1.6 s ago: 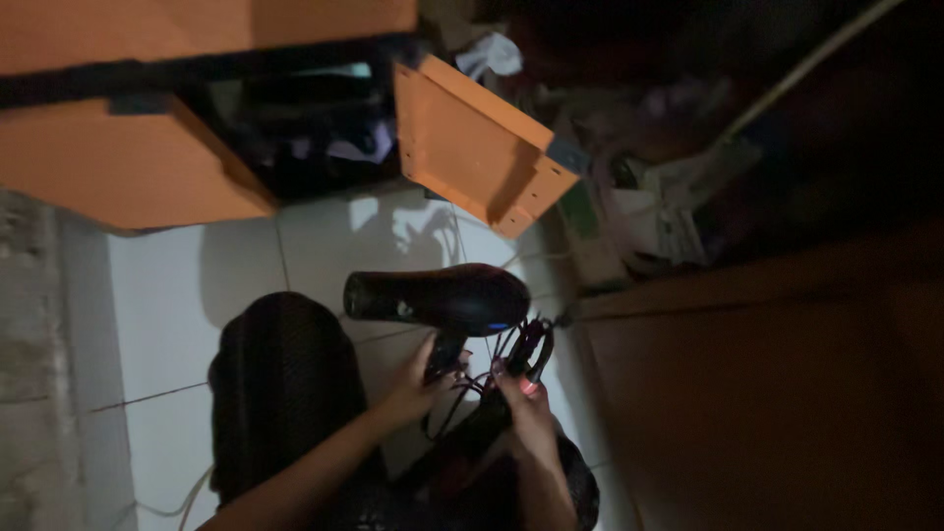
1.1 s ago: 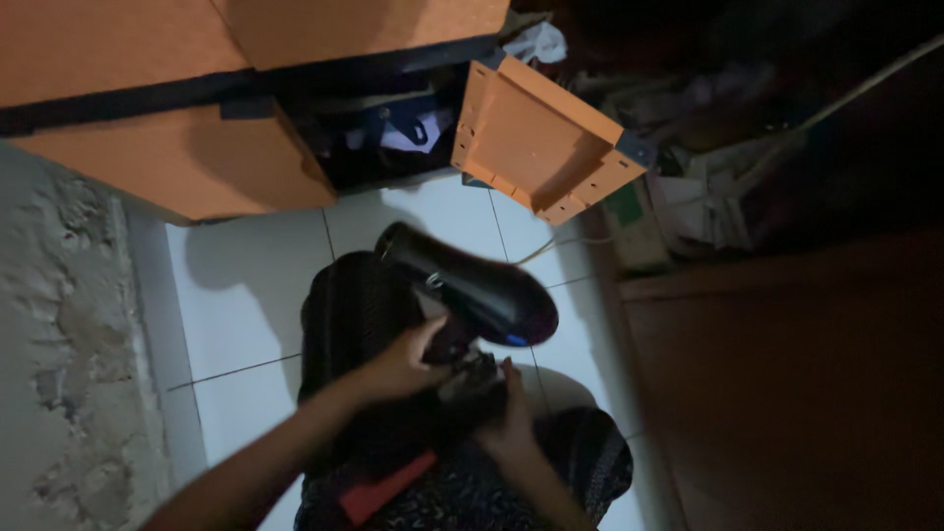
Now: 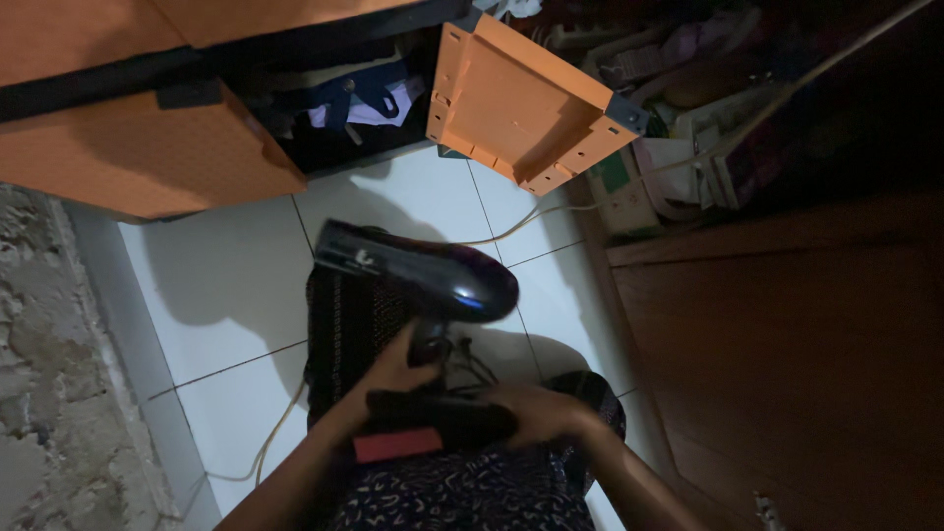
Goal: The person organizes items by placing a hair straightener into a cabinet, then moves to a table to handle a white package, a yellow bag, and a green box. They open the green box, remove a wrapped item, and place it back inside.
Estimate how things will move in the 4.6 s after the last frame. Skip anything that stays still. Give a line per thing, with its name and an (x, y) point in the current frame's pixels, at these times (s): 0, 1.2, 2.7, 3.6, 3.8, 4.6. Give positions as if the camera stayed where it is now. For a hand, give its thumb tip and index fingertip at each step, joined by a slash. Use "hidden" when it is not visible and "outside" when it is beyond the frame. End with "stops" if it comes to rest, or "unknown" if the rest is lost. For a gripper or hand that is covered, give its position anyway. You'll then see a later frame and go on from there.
black hair dryer: (432, 279) (432, 187) (743, 168) (644, 221) (645, 198) (653, 183)
black and red hair straightener: (440, 425) (621, 297) (737, 324) (686, 351) (688, 337) (692, 317)
orange plastic cabinet door: (147, 155) (147, 155) (147, 155) (147, 155) (147, 155) (182, 171)
left hand: (440, 367)/(434, 313) (481, 281)/(468, 259) (448, 355)/(457, 346) (527, 339)/(563, 309) (515, 345)/(551, 324) (340, 170)/(321, 142)
right hand: (506, 452)/(474, 407) (573, 378)/(559, 331) (604, 334)/(580, 298) (627, 372)/(585, 316) (636, 380)/(586, 318) (649, 374)/(598, 299)

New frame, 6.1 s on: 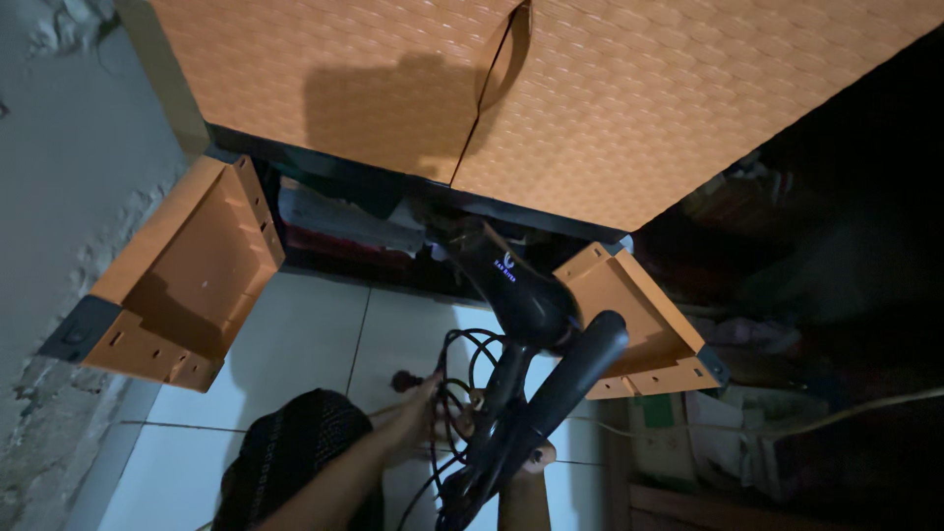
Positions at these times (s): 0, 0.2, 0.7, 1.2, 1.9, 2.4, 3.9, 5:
black hair dryer: (519, 295) (506, 294) (467, 277) (376, 289) (359, 279) (355, 269) (475, 222) hidden
black and red hair straightener: (549, 401) (541, 394) (493, 355) (451, 375) (522, 389) (562, 417) (537, 274) (516, 226)
left hand: (434, 370)/(452, 398) (419, 340)/(439, 345) (463, 352)/(444, 324) (422, 351)/(433, 336) (416, 364)/(434, 320) (406, 360)/(431, 320) (507, 227)/(498, 209) (458, 134)/(449, 123)
right hand: (528, 456)/(491, 379) (521, 446)/(493, 373) (484, 423)/(499, 337) (445, 420)/(485, 359) (504, 409)/(513, 377) (531, 444)/(537, 406) (535, 262)/(546, 252) (544, 190)/(550, 187)

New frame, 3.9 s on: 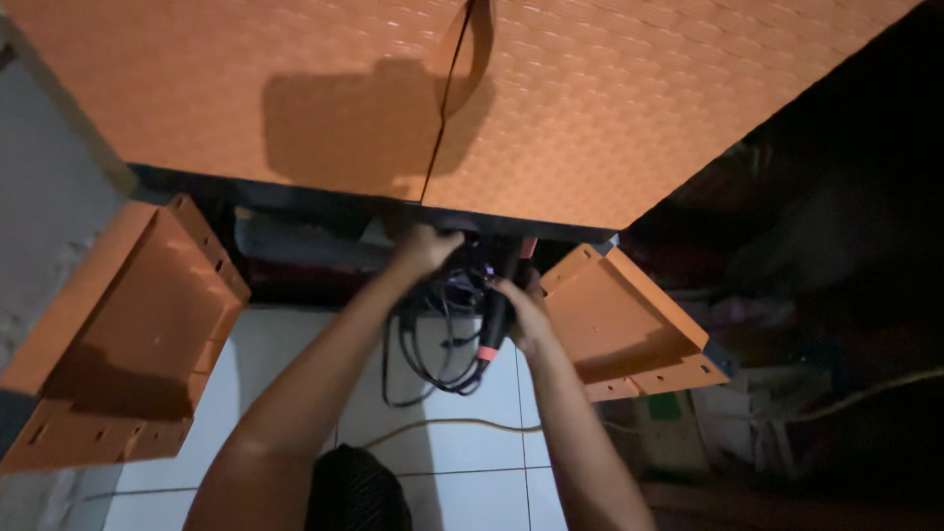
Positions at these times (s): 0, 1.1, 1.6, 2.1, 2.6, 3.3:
black and red hair straightener: (503, 292) (470, 239) (467, 253) (458, 256) hidden hidden
left hand: (463, 236)/(450, 215) (388, 139)/(375, 127) (372, 296)/(341, 284) (429, 307)/(340, 286) (421, 185)/(407, 179) (401, 161)/(378, 135)
right hand: (497, 281)/(510, 262) (493, 194)/(501, 186) (493, 211)/(482, 203) (481, 229)/(487, 205) (466, 205)/(467, 190) (514, 305)/(537, 264)

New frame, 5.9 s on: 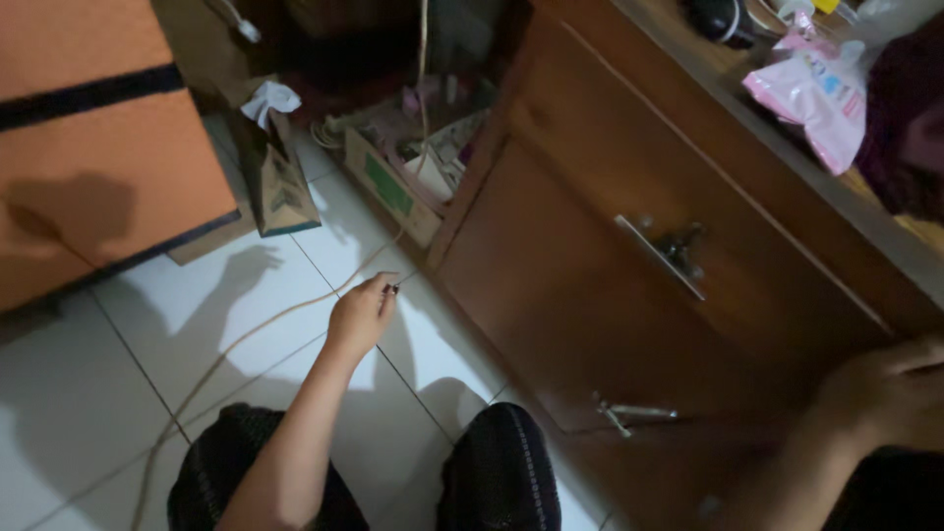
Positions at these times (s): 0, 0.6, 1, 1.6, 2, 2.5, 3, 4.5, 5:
left hand: (390, 292)/(392, 278) (431, 364)/(436, 333) (458, 387)/(466, 349) (480, 433)/(496, 405) (488, 429)/(501, 407) (474, 429)/(490, 404) (452, 422)/(467, 394) (362, 253)/(371, 242) (300, 121)/(301, 113)

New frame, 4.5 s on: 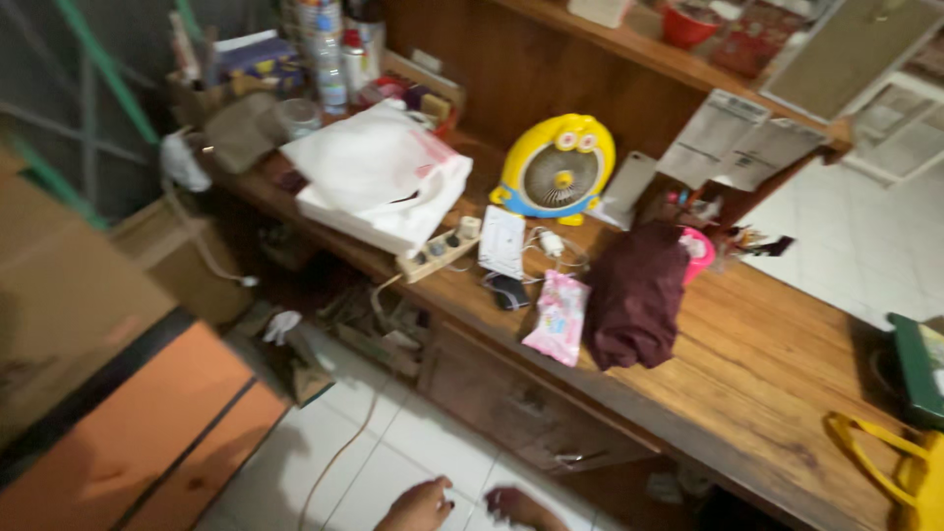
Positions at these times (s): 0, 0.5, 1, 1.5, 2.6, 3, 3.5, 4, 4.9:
white styrofoam packaging: (376, 214) (376, 214) (376, 214) (385, 231) (419, 266) (494, 323) (719, 454) outside (849, 370)
white wrapping bag with red print: (369, 159) (391, 145) (386, 148) (399, 221) (410, 327) (473, 392) (646, 500) (858, 493) (786, 343)
Cosmos paper manual: (501, 242) (501, 242) (501, 242) (501, 242) (628, 228) (508, 293) (705, 459) outside (884, 331)
left hand: (448, 508)/(447, 490) (380, 430)/(371, 413) (376, 265)/(357, 276) (368, 246)/(374, 252) (340, 306)/(358, 313) (441, 317)/(456, 327) (648, 413)/(654, 419) (906, 466)/(912, 425) (825, 305)/(824, 309)
right hand: (482, 493)/(474, 491) (399, 245)/(398, 218) (438, 162)/(421, 147) (439, 239)/(438, 203) (613, 240)/(619, 224) (510, 346)/(514, 295) outside outside outside

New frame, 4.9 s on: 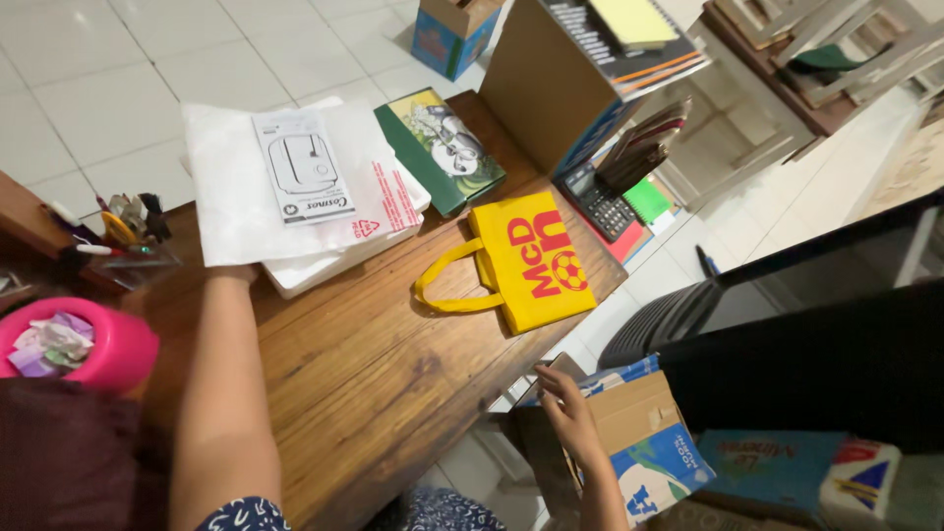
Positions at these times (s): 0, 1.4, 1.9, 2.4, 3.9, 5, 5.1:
white styrofoam packaging: (325, 236) (366, 214) stops
white wrapping bag with red print: (295, 180) (278, 160) (262, 171) (262, 171) hidden (273, 153) (270, 148)
Cosmos paper manual: (302, 165) (300, 159) (313, 166) hidden hidden (346, 137) (368, 135)
blue and brown cardboard box: (627, 442) (627, 442) (627, 442) (626, 406) (666, 393) (647, 428) (644, 429)
left hand: (232, 200)/(243, 191) (336, 200)/(335, 184) (476, 339)/(466, 282) (567, 410)/(571, 380) (606, 407)/(614, 387) (376, 178)/(383, 159) (382, 150)/(383, 136)
right hand: (542, 395)/(539, 368) (560, 418)/(553, 401) (659, 454)/(664, 409) (633, 466)/(646, 452) outside (595, 447)/(603, 422) (595, 449)/(604, 424)

